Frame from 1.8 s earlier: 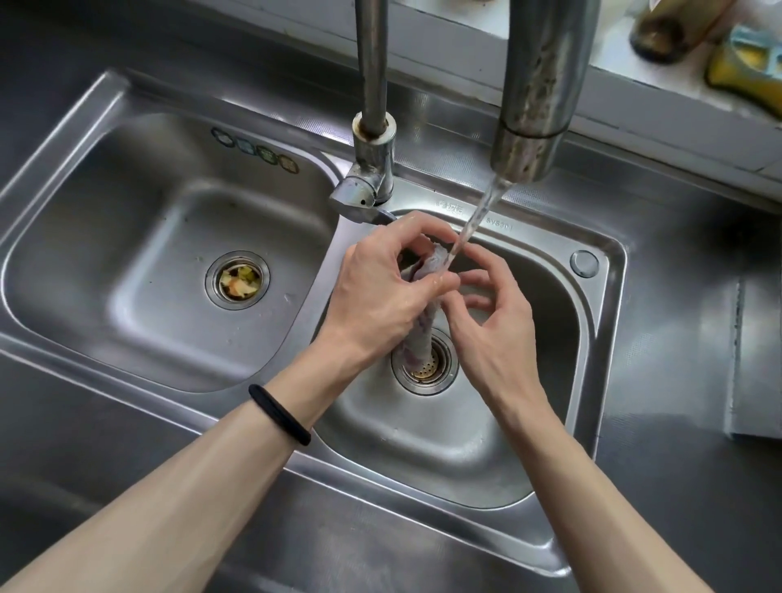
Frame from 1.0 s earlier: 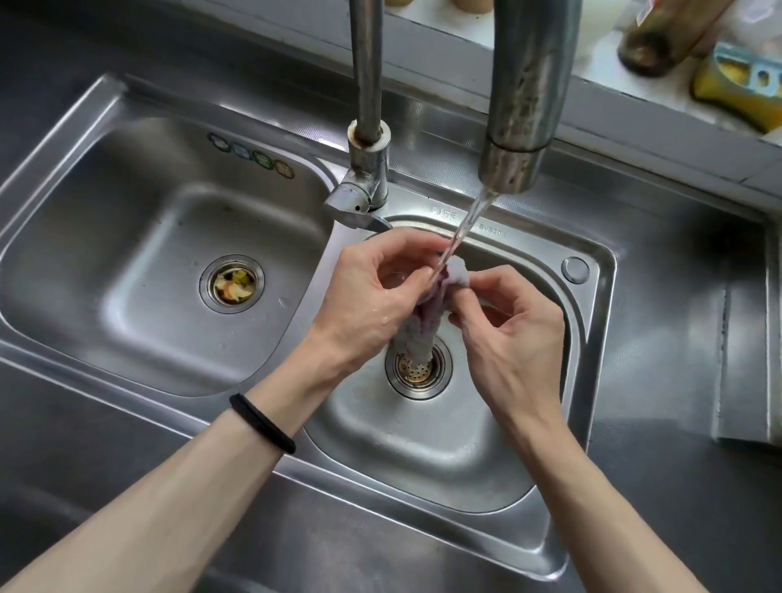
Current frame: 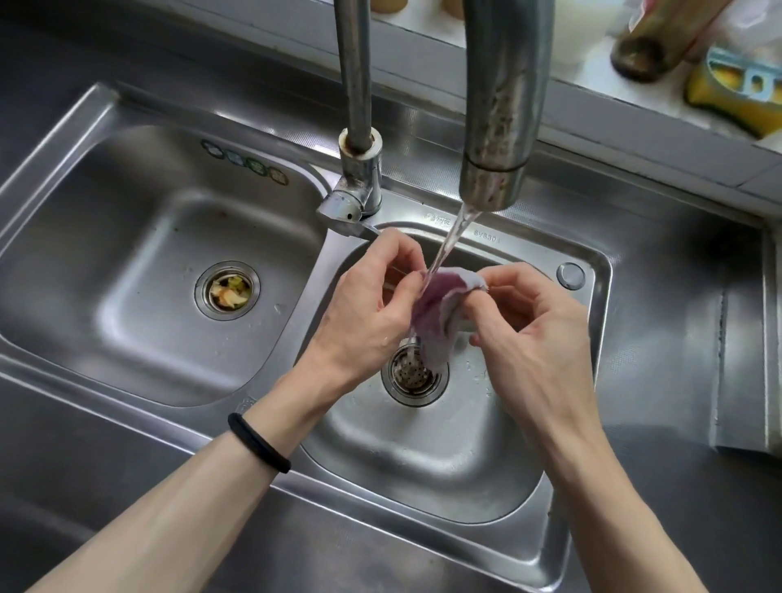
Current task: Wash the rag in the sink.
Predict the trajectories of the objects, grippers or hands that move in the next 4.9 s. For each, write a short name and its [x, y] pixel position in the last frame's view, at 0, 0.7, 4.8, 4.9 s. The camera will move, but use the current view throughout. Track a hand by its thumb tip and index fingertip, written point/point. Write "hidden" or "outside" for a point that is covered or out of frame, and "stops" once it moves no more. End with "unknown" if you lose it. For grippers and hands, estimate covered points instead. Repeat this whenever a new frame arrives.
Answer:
grey and pink rag: [440, 312] [421, 309] [393, 349] [406, 346]
left hand: [419, 271]/[423, 275] [395, 318]/[421, 314] [402, 309]/[409, 326] [409, 297]/[419, 315]
right hand: [469, 289]/[462, 296] [458, 289]/[452, 272] [429, 304]/[410, 325] [417, 308]/[400, 320]

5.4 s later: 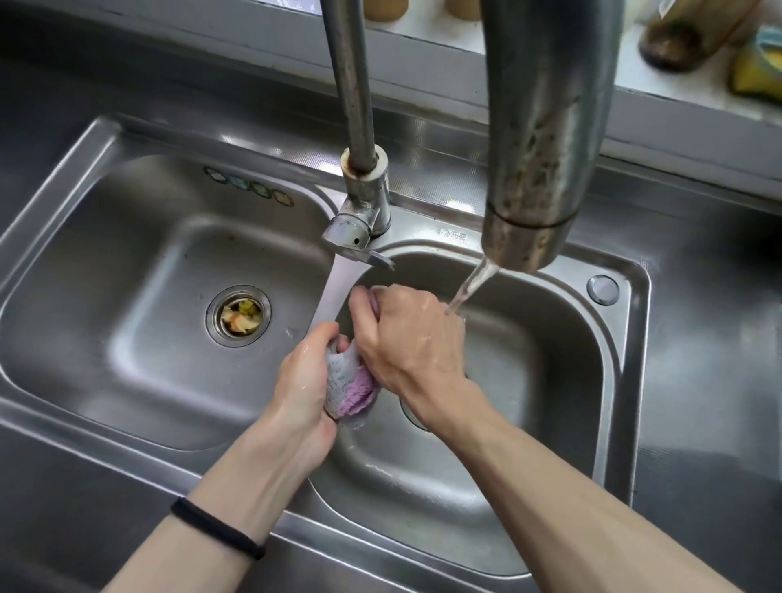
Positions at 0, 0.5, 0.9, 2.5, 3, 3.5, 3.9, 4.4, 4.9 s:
grey and pink rag: [353, 377] [425, 342] [370, 364] [416, 367] [385, 330] [410, 380] [452, 382] [448, 388] [455, 400]
left hand: [346, 326]/[347, 350] [401, 301]/[419, 313] [426, 316]/[432, 336] [416, 325]/[460, 329] unknown
right hand: [363, 284]/[392, 329] [440, 292]/[442, 317] [398, 323]/[396, 335] [445, 314]/[424, 337] [366, 306]/[399, 359] [454, 297]/[442, 328] [468, 339]/[452, 366] [465, 340]/[460, 367] [477, 341]/[444, 379]

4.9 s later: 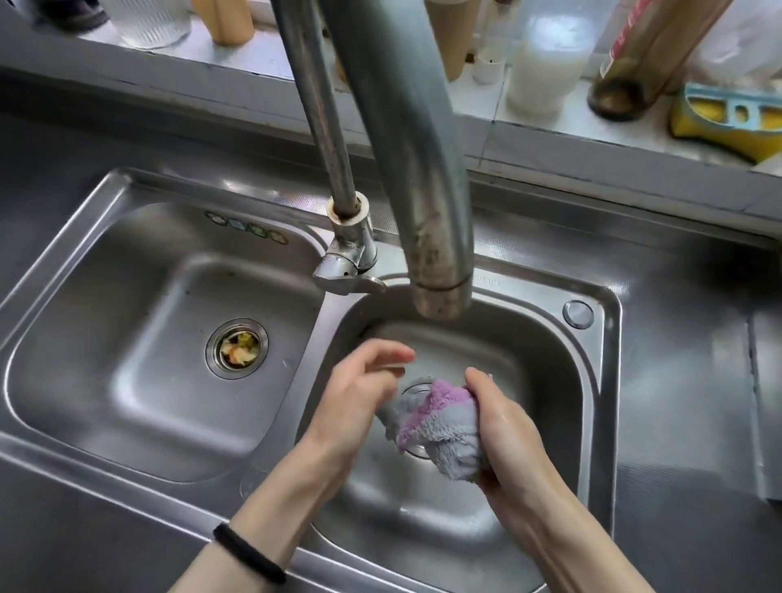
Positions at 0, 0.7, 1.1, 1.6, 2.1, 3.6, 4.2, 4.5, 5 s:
grey and pink rag: [437, 424] [439, 435] [432, 429] [431, 430] [373, 494] [440, 456] [437, 428] [437, 466] [458, 465]
left hand: [402, 387]/[417, 359] [400, 455]/[413, 454] [445, 390]/[466, 431] [468, 446]/[490, 438] [428, 521]/[417, 487] [438, 505]/[447, 511] [439, 427]/[436, 398] [434, 414]/[452, 408] [458, 412]/[444, 417]
right hand: [457, 367]/[426, 405] [505, 360]/[497, 371] [412, 478]/[413, 447] [481, 440]/[472, 413] [439, 461]/[400, 398] [490, 496]/[461, 400] [434, 444]/[456, 456] [397, 478]/[441, 484] [418, 457]/[462, 487]

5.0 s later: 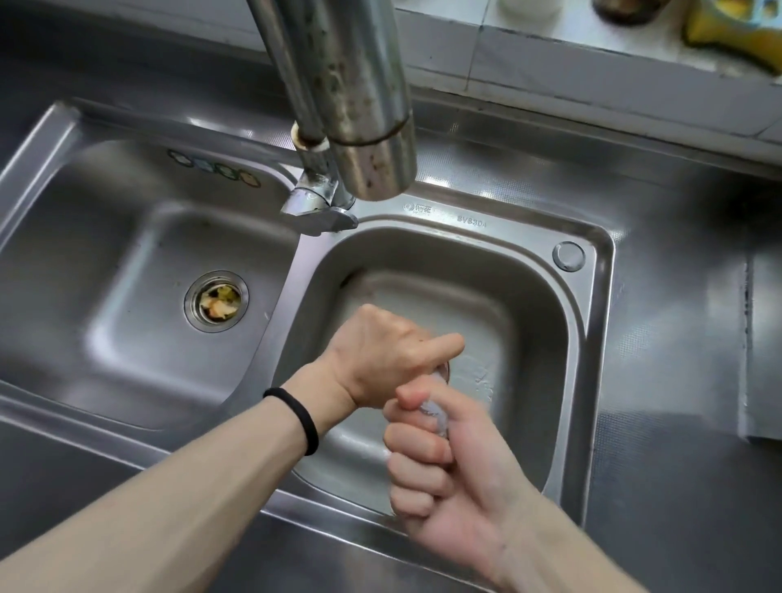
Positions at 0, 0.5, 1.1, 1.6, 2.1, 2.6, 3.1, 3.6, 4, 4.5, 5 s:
grey and pink rag: [433, 406] [444, 399] [422, 404] [405, 409] [412, 345] [428, 344] [447, 341] [445, 352] [417, 379] [380, 424] [383, 405]
left hand: [436, 355]/[422, 361] [411, 466]/[414, 469] [397, 374]/[387, 375] [404, 366]/[402, 356] [413, 394]/[399, 368] [409, 352]/[422, 340] [386, 340]/[374, 347] [387, 364]/[362, 337] [354, 383]/[400, 345] [302, 388]/[374, 355] [298, 364]/[313, 361]
right hand: [388, 397]/[433, 426] [426, 455]/[440, 331] [371, 444]/[391, 439] [368, 418]/[383, 425] [456, 328]/[453, 327] [481, 332]/[483, 343] [534, 315]/[532, 332] [516, 363]/[524, 335] [477, 337]/[440, 285] [446, 396]/[446, 393] [490, 401]/[519, 393]

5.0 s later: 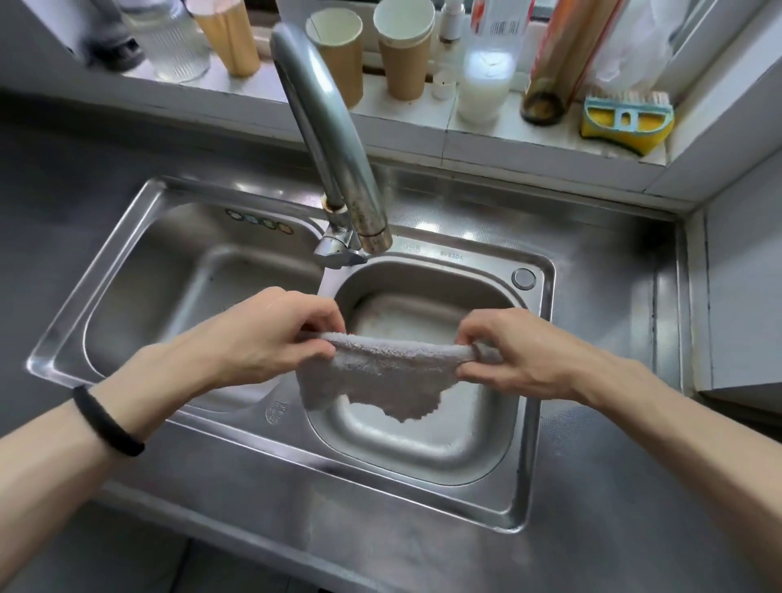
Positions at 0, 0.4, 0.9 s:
grey and pink rag: [385, 373] [392, 377] [344, 252]
left hand: [332, 348]/[341, 346] [277, 375]/[260, 371] [122, 226]/[119, 243]
right hand: [454, 371]/[472, 365] [516, 362]/[509, 352] [632, 196]/[615, 178]

